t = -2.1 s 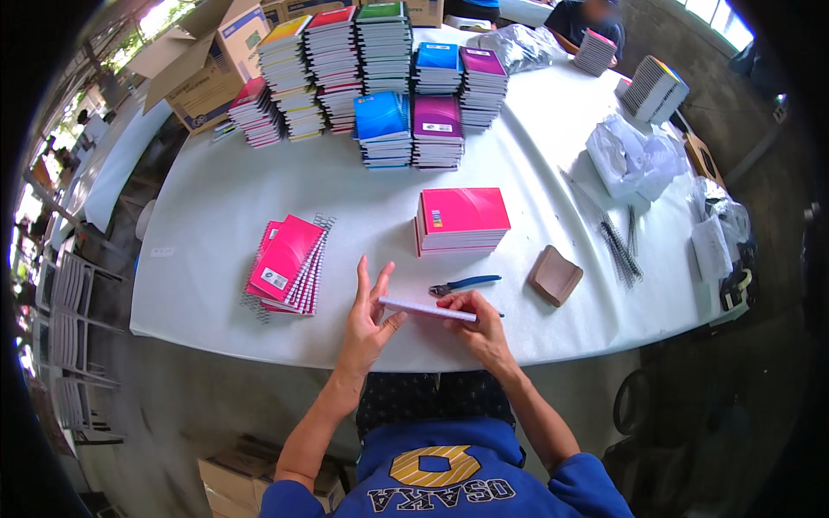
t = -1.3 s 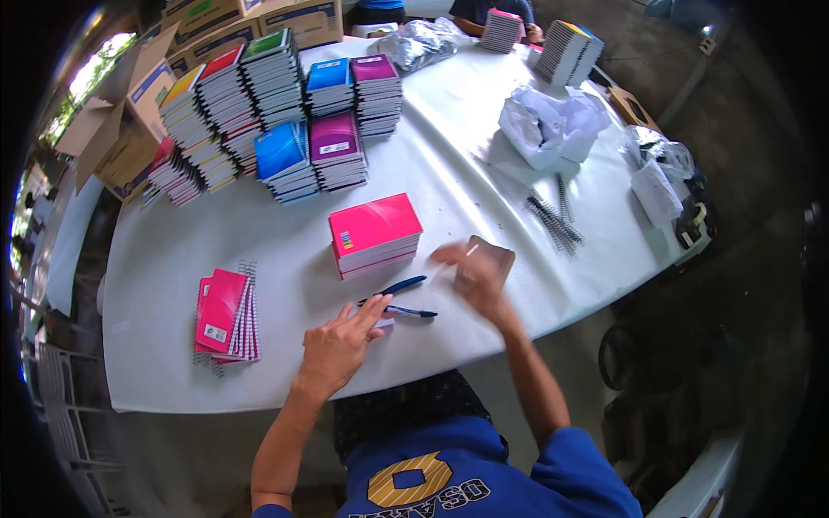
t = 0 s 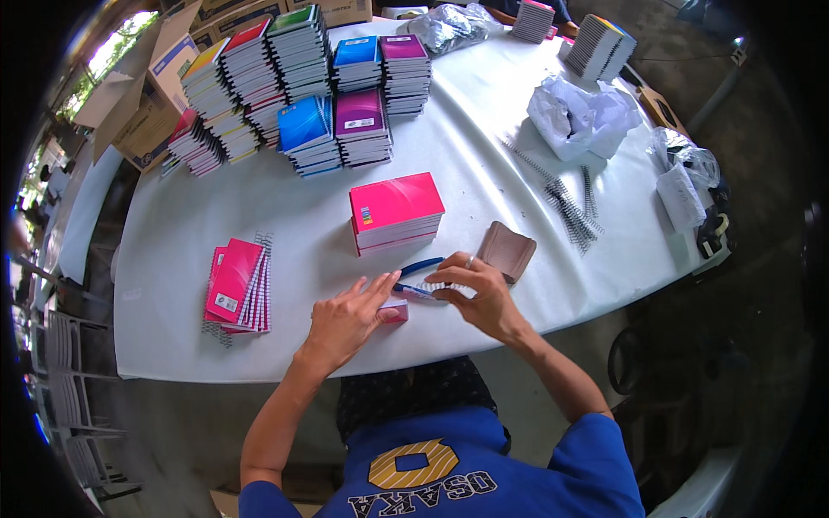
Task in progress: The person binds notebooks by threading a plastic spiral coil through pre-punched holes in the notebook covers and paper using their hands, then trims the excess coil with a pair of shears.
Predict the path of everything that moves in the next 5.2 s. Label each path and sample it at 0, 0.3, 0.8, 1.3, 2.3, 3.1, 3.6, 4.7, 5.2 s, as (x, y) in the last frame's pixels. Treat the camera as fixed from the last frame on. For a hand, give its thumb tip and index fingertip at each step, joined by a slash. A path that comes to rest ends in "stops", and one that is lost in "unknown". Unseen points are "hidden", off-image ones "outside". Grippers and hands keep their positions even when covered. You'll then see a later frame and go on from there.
pink notebook: (386, 312) (386, 314) (386, 313) (367, 315) (368, 318) (368, 319) (360, 314) (371, 317) (327, 275)
curved brown pad: (506, 251) (506, 251) (506, 251) (506, 251) (394, 283) (397, 292) (378, 295) (452, 252) (559, 283)
black spiral coil: (438, 285) (433, 292) (430, 298) (437, 312) (424, 301) (403, 307) (396, 309) (369, 309) (329, 276)
left hand: (393, 316)/(396, 271) (384, 315)/(398, 270) (390, 316)/(396, 270) (405, 328)/(412, 292) (364, 322)/(364, 268) (356, 326)/(355, 280) (363, 317)/(320, 254) (351, 326)/(345, 277) (336, 302)/(318, 265)
right hand: (439, 297)/(429, 282) (421, 300)/(416, 288) (421, 304)/(417, 296) (421, 319)/(421, 306) (416, 292)/(402, 286) (409, 305)/(399, 292) (417, 286)/(393, 290) (466, 276)/(454, 249) (419, 285)/(409, 261)

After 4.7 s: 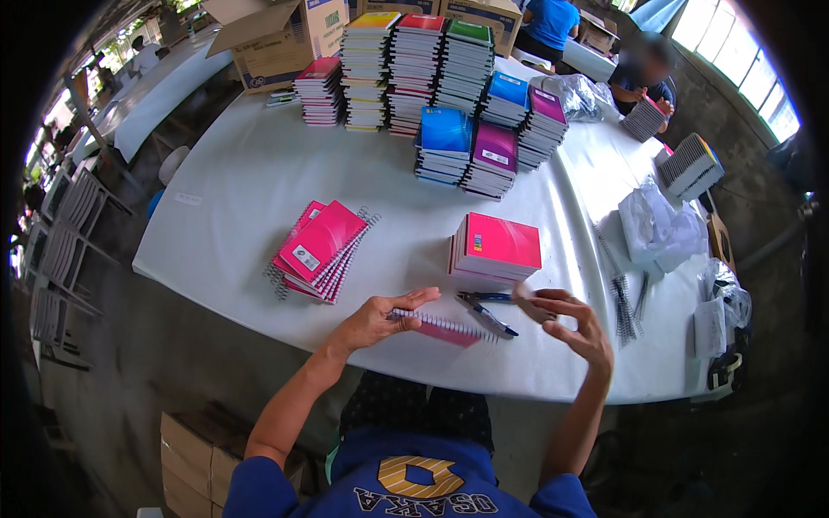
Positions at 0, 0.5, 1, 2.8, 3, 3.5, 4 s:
pink notebook: (440, 332) (424, 279) (407, 276) (318, 210) (307, 239) stops
blue-handled cutting pliers: (484, 306) (489, 303) (439, 331) (466, 317) stops
curved brown pad: (532, 304) (599, 362) stops
black spiral coil: (444, 324) (427, 280) (419, 281) (293, 214) (278, 240) (288, 230) (288, 230)
left hand: (420, 332)/(429, 286) (420, 305)/(415, 265) (395, 301)/(413, 263) (297, 210)/(291, 182) (304, 233)/(300, 196) (292, 223)/(293, 180) (427, 285)/(383, 209)
right hand: (540, 330)/(534, 303) (487, 321)/(489, 296) (439, 349)/(441, 316) (332, 252)/(325, 228) (348, 265)/(347, 248) (448, 224)/(451, 211) (524, 268)/(531, 265)

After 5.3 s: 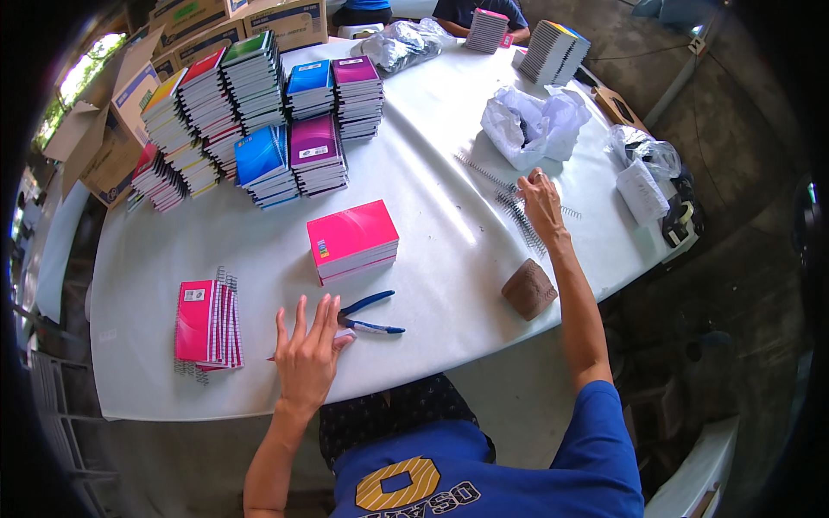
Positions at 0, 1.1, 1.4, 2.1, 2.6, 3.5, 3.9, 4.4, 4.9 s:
curved brown pad: (528, 289) (528, 289) (528, 289) (528, 289) (528, 288) (350, 327) (328, 322) (310, 320) (299, 320)
black spiral coil: (544, 203) (377, 312) (376, 321) (393, 313) (395, 344) (383, 335) (379, 332) (361, 335) (344, 326)
left hand: (349, 338)/(336, 298) (353, 337)/(339, 295) (350, 336)/(342, 291) (355, 336)/(351, 300) (355, 352)/(359, 319) (345, 350)/(333, 286) (347, 343)/(324, 273) (330, 340)/(308, 276) (321, 333)/(269, 282)
right hand: (524, 193)/(522, 188) (383, 317)/(371, 308) (373, 325)/(362, 317) (369, 324)/(358, 315) (518, 290)/(536, 260) (391, 320)/(372, 313) (379, 319)/(360, 311) (364, 317)/(346, 308) (354, 316)/(342, 308)

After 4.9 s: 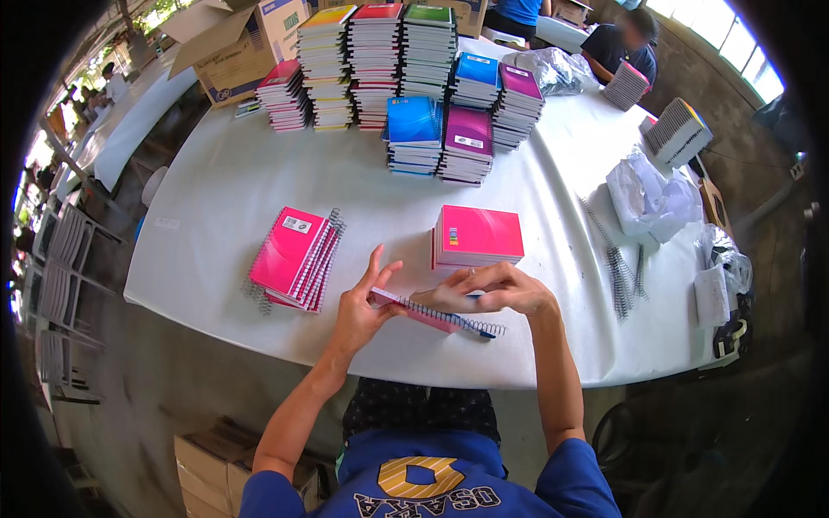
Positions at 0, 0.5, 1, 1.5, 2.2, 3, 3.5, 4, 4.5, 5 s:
pink notebook: (414, 313) (417, 313) (391, 267) (397, 279) (386, 269) (285, 247) stops
pink notebook: (481, 231) (481, 231) (481, 231) (481, 231) (481, 231) (498, 225) (411, 324) (416, 323) (416, 321) (409, 321)
blue-handled cutting pliers: (469, 315) (469, 315) (469, 315) (413, 334) (411, 335) (474, 323) stops
curved brown pad: (443, 299) (425, 290) (549, 311) stops
black spiral coil: (443, 316) (426, 312) (389, 276) (403, 284) (400, 273) (307, 254) stops
black spiral coil: hidden hidden hidden hidden hidden hidden hidden hidden (632, 270) (471, 323)
left hand: (410, 312)/(375, 245) (408, 312)/(377, 245) (382, 301)/(387, 263) (395, 312)/(390, 271) (373, 300)/(377, 255) (392, 288)/(372, 224) (406, 327)/(349, 260) (438, 323)/(451, 284) (435, 319)/(443, 275) (437, 328)/(447, 283)
right hand: (457, 310)/(442, 297) (446, 303)/(432, 292) (487, 320)/(489, 293) (414, 351)/(405, 322) (414, 341)/(401, 330) (515, 224)/(527, 231) (425, 330)/(437, 317) (597, 262)/(599, 257) (614, 253)/(616, 251) (467, 320)/(461, 312)

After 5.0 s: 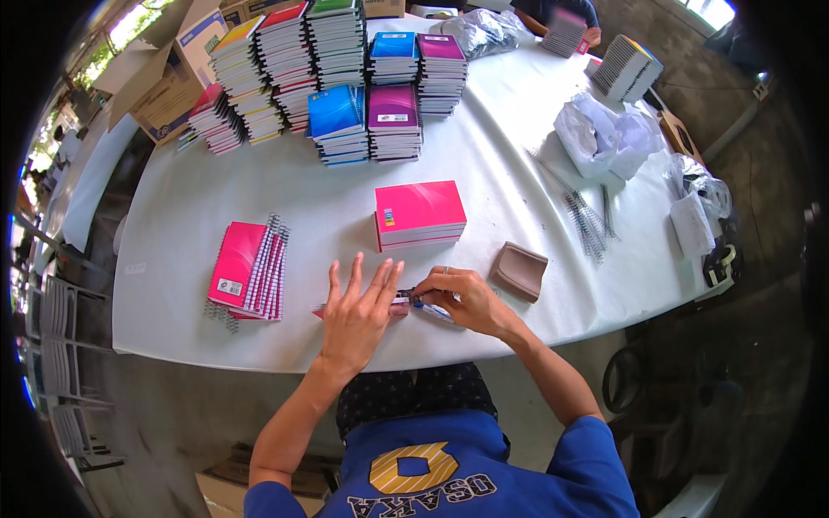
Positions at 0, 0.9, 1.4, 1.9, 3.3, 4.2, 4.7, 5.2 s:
pink notebook: (367, 310) (367, 311) (370, 318) (373, 306) (371, 299) (367, 314) (363, 274) (360, 281)
blue-handled cutting pliers: (426, 302) (426, 302) (426, 302) (426, 302) (426, 302) (426, 302) (427, 294) (388, 337)
curved brown pad: (518, 271) (518, 271) (501, 249) (405, 279) (358, 280) (396, 255) (511, 247) (511, 247)
black spiral coil: (430, 299) (437, 307) (448, 316) (431, 302) (382, 296) (377, 300) (374, 276) (378, 281)
left hand: (399, 310)/(398, 264) (410, 319)/(413, 282) (406, 329)/(419, 275) (384, 315)/(374, 251) (366, 301)/(322, 241) (343, 313)/(356, 278) (371, 304)/(353, 264) (375, 311)/(358, 276)
right hand: (426, 297)/(417, 289) (433, 307)/(433, 297) (491, 277)/(501, 248) (430, 278)/(405, 272) (382, 278)/(369, 277) (416, 271)/(405, 255) (436, 313)/(426, 284) (403, 343)/(390, 323)

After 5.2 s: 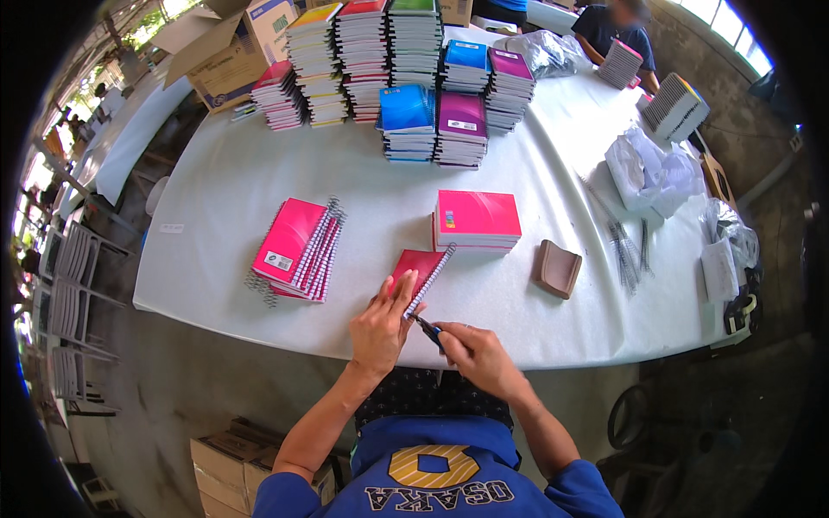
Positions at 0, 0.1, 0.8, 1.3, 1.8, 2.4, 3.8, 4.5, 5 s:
pink notebook: (414, 276) (411, 277) (287, 213) (289, 234) stops
pink notebook: (478, 214) (478, 214) (478, 214) (485, 214) (427, 291) (417, 306) (422, 304) (429, 305) (432, 302)
blue-handled cutting pliers: (434, 334) (440, 336) (476, 299) stops
black spiral coil: (430, 280) (426, 280) (296, 238) (267, 230) stops
black spiral coil: hidden hidden hidden hidden hidden hidden (620, 199) (490, 297) (475, 304)
left hand: (422, 308)/(412, 271) (417, 305)/(410, 269) (237, 208)/(258, 167) (283, 224)/(266, 187) (412, 299)/(364, 241) (429, 308)/(448, 271) (439, 309)/(449, 268) stops
right hand: (446, 343)/(436, 321) (445, 338)/(434, 327) (307, 246)/(288, 217) (500, 210)/(522, 214) (451, 293)/(461, 277) (580, 251)/(584, 242) (637, 169)/(631, 160) (471, 304)/(462, 295) (469, 312)/(466, 303)

